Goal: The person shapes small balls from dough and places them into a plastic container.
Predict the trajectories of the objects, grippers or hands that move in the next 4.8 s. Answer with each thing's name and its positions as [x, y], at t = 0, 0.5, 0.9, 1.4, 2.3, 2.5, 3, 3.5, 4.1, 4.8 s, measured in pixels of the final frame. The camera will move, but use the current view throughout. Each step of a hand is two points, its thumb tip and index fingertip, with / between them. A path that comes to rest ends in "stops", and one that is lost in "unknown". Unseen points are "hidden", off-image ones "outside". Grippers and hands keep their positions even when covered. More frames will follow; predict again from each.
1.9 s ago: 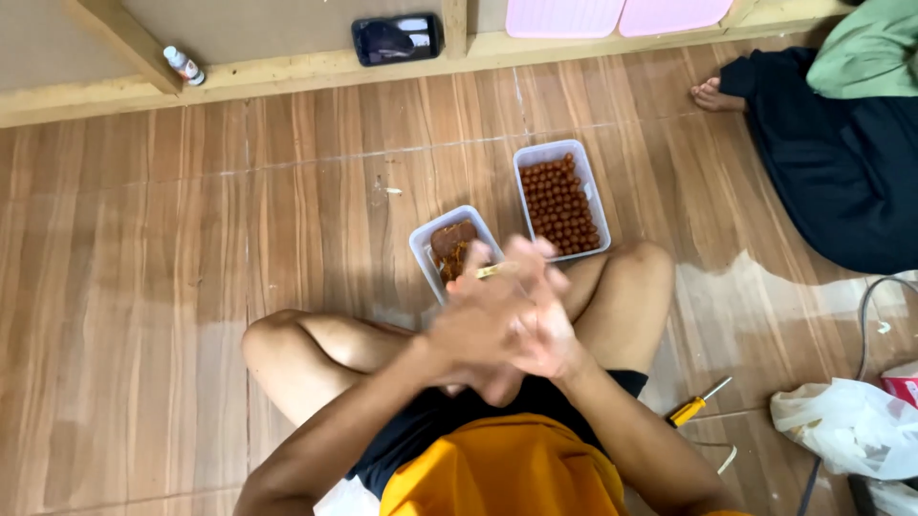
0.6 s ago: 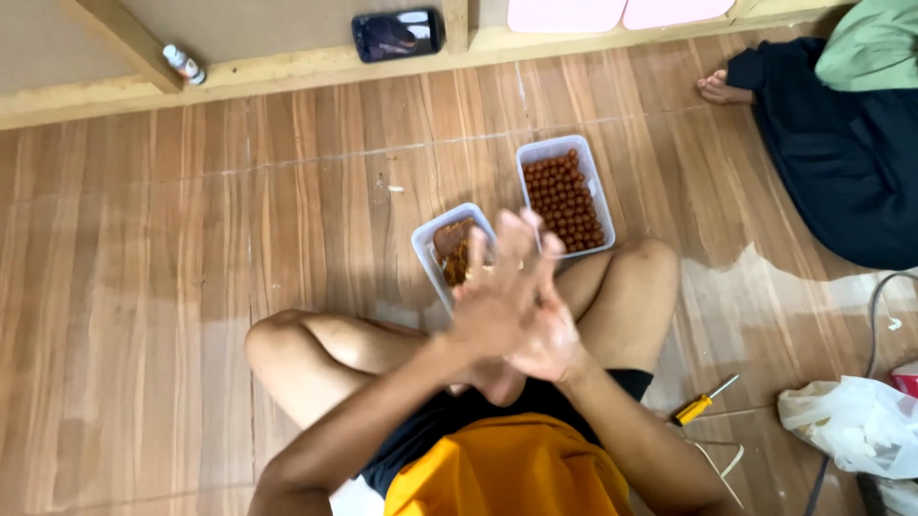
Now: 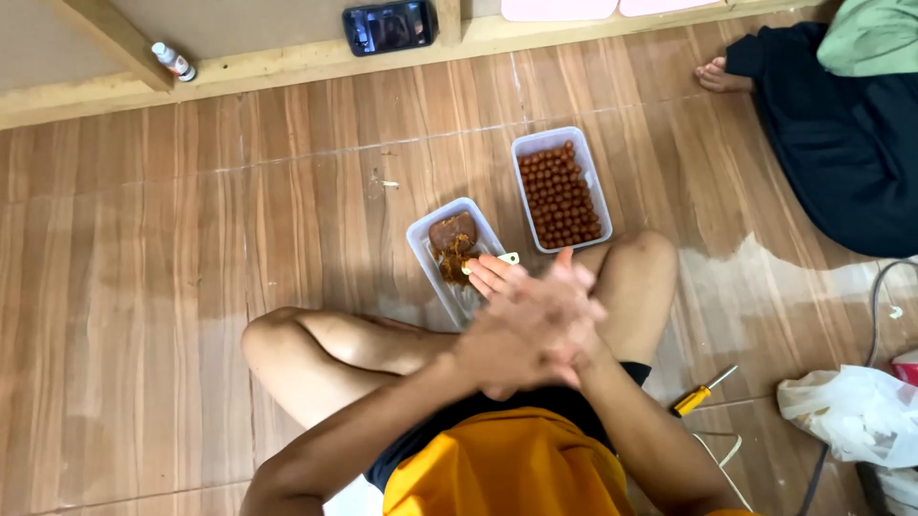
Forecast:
small brown dough ball: hidden hidden hidden hidden hidden hidden hidden hidden [495, 324] [590, 242]
left hand: [577, 367]/[587, 288] [572, 365]/[578, 291] [577, 366]/[594, 285] [567, 340]/[571, 262] [565, 352]/[579, 275] [579, 328]/[559, 266] [570, 376]/[591, 297] [558, 338]/[567, 264] [506, 296]/[488, 227] [265, 278]/[301, 237]
right hand: [585, 288]/[498, 240] [568, 293]/[519, 239] [566, 255]/[497, 241] [559, 277]/[485, 249] [557, 273]/[488, 258] [570, 281]/[506, 252] [547, 274]/[460, 275] [602, 290]/[538, 234] [520, 288]/[470, 297] [596, 223]/[575, 210]

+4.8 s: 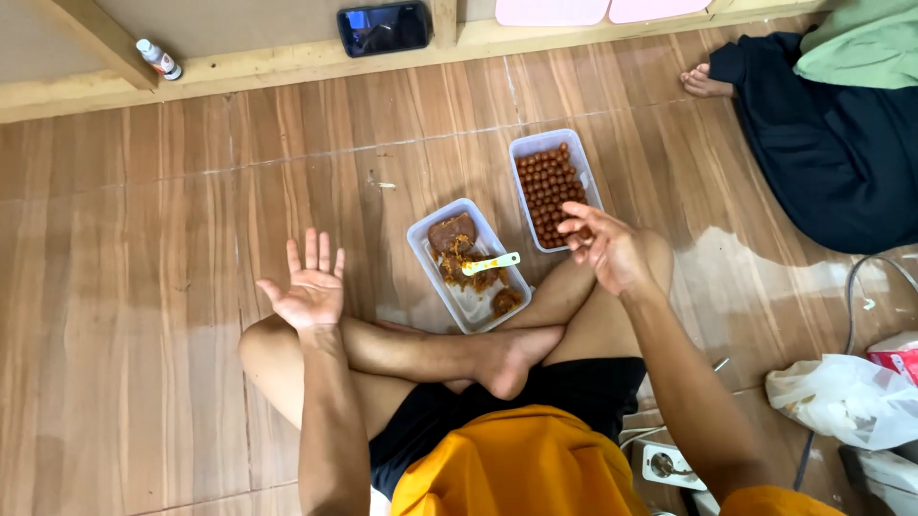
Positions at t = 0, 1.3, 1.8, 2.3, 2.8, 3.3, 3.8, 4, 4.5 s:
small brown dough ball: [582, 236] [594, 192] [588, 185] [583, 179] [581, 196] [573, 194] hidden hidden hidden
left hand: [253, 277]/[290, 236] [251, 290]/[281, 247] [247, 291]/[279, 249] stops
right hand: [587, 217]/[567, 205] [599, 177]/[600, 169] [605, 165]/[609, 163] [589, 173]/[584, 166] [584, 181]/[577, 181] [575, 188]/[567, 186] [579, 178]/[574, 171] [635, 168]/[610, 163] [682, 186]/[653, 164]

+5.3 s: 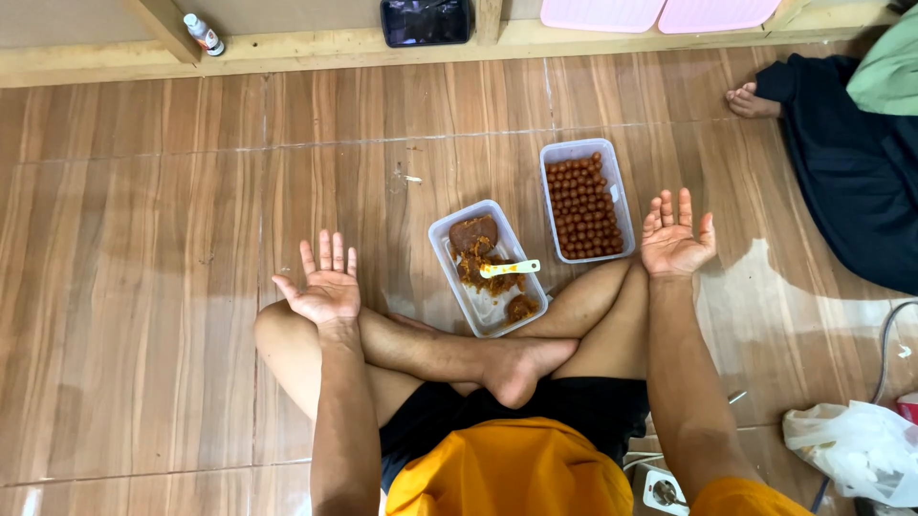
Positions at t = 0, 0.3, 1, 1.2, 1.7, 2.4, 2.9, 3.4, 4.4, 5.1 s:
small pale plastic measuring spoon: [509, 268] [509, 268] [509, 268] [509, 268] [509, 268] [493, 271] [506, 300] [510, 317] [512, 321] [524, 291]
right hand: [715, 211]/[686, 188] [714, 210]/[685, 188] [713, 209]/[684, 188] [714, 209]/[685, 187] [602, 215]/[582, 205] [511, 274]/[497, 261] [522, 299]/[518, 299] [513, 311]/[521, 313] [521, 314]/[517, 318] [521, 291]/[515, 298]

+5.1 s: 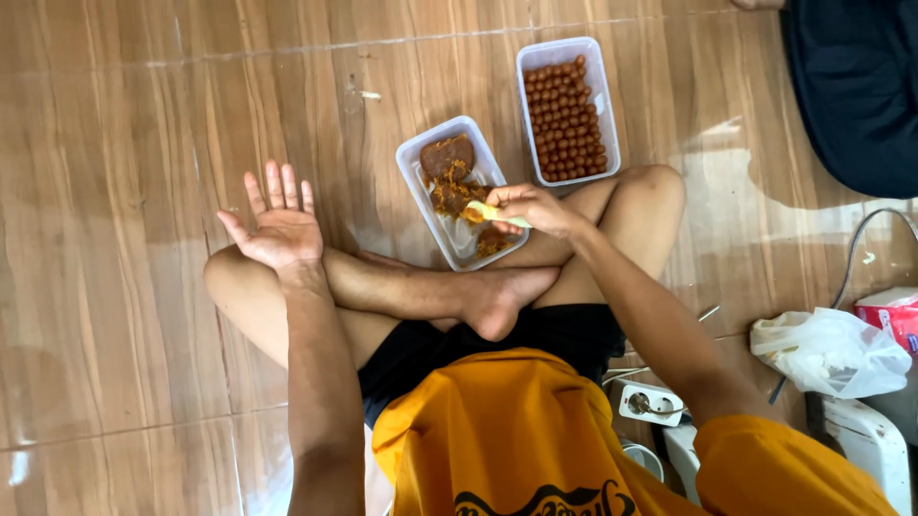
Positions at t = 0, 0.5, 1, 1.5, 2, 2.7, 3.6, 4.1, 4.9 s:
small pale plastic measuring spoon: [496, 214] [490, 195] [493, 201] [499, 205] [502, 201] [522, 204] [509, 194] [502, 205] [480, 209]
small lump of brown dough: [473, 215] [481, 192] [486, 194] [487, 195] [489, 195] [511, 197] [490, 184] [487, 195] [459, 210]
left hand: [217, 214]/[250, 173] [220, 215]/[253, 175] [221, 214]/[254, 176] [219, 216]/[252, 177] [219, 215]/[252, 176] [218, 216]/[249, 176] [228, 206]/[261, 172] [227, 205]/[260, 172] [391, 206]/[415, 165]
right hand: [494, 214]/[487, 222] [489, 189]/[496, 211] [486, 194]/[506, 222] [503, 183]/[524, 219] [485, 205]/[489, 217] [531, 168]/[523, 218] [485, 201]/[484, 223] [489, 205]/[486, 233] [469, 211]/[467, 216]

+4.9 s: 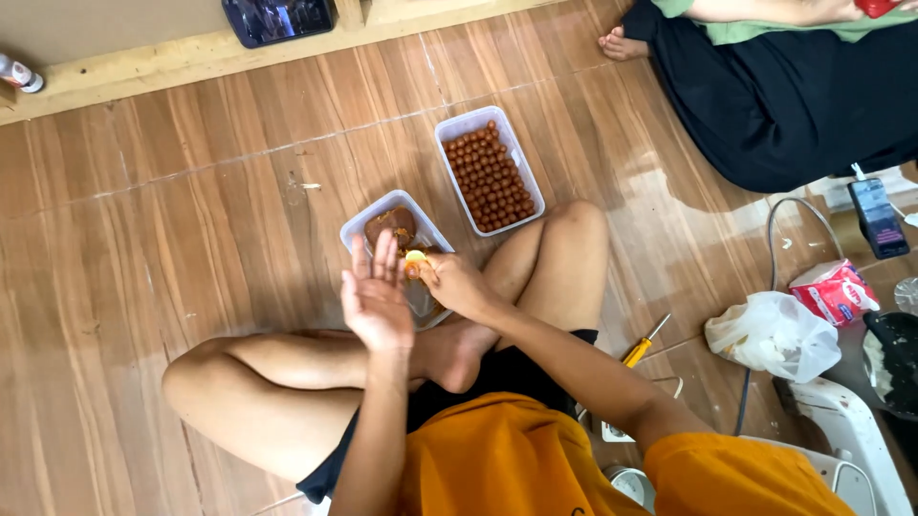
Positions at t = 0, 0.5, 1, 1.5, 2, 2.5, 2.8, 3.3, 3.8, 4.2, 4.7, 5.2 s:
small pale plastic measuring spoon: [417, 261] [403, 259] [416, 226] [421, 240] [436, 247] stops
small lump of brown dough: [409, 267] [383, 284] [359, 299] [346, 312] hidden hidden hidden hidden hidden hidden hidden hidden
left hand: [340, 272]/[359, 233] [379, 247]/[369, 225] [338, 270]/[339, 253] [323, 287]/[305, 269] [447, 310]/[399, 257] [455, 287]/[393, 235] [466, 296]/[407, 223] [474, 357]/[451, 282] [482, 346]/[443, 253] [463, 315]/[429, 243] [482, 319]/[445, 247] [485, 326]/[458, 240]
right hand: [417, 266]/[417, 271] [404, 272]/[419, 268] [429, 238]/[428, 224] [424, 259]/[418, 242] [461, 242]/[402, 219] [459, 255]/[385, 222] [469, 249]/[388, 238] [461, 256]/[392, 255] [481, 301]/[412, 248] [486, 305]/[425, 263] [453, 250]/[379, 250] [466, 230]/[377, 242]

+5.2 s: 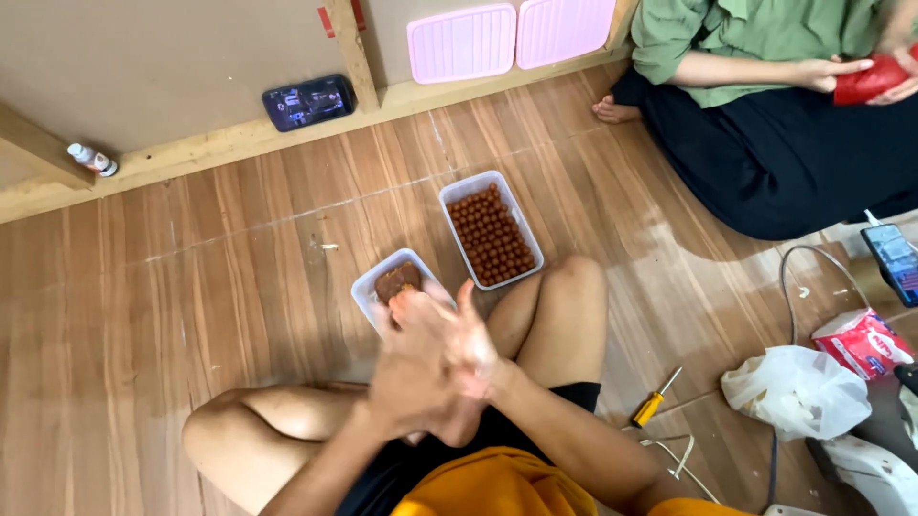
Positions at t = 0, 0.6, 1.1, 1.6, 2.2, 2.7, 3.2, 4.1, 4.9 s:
left hand: [491, 382]/[462, 298] [489, 400]/[465, 318] [479, 419]/[478, 323] [509, 412]/[520, 329] [546, 454]/[555, 359] [550, 489]/[577, 408] [510, 401]/[506, 318] [544, 459]/[566, 366] [543, 465]/[568, 373]
right hand: [473, 289]/[390, 303] [461, 275]/[386, 292] [461, 293]/[378, 319] [470, 294]/[380, 310] [520, 381]/[414, 342] [498, 311]/[414, 330] [499, 307]/[440, 319] [493, 307]/[417, 319] [480, 312]/[388, 343]

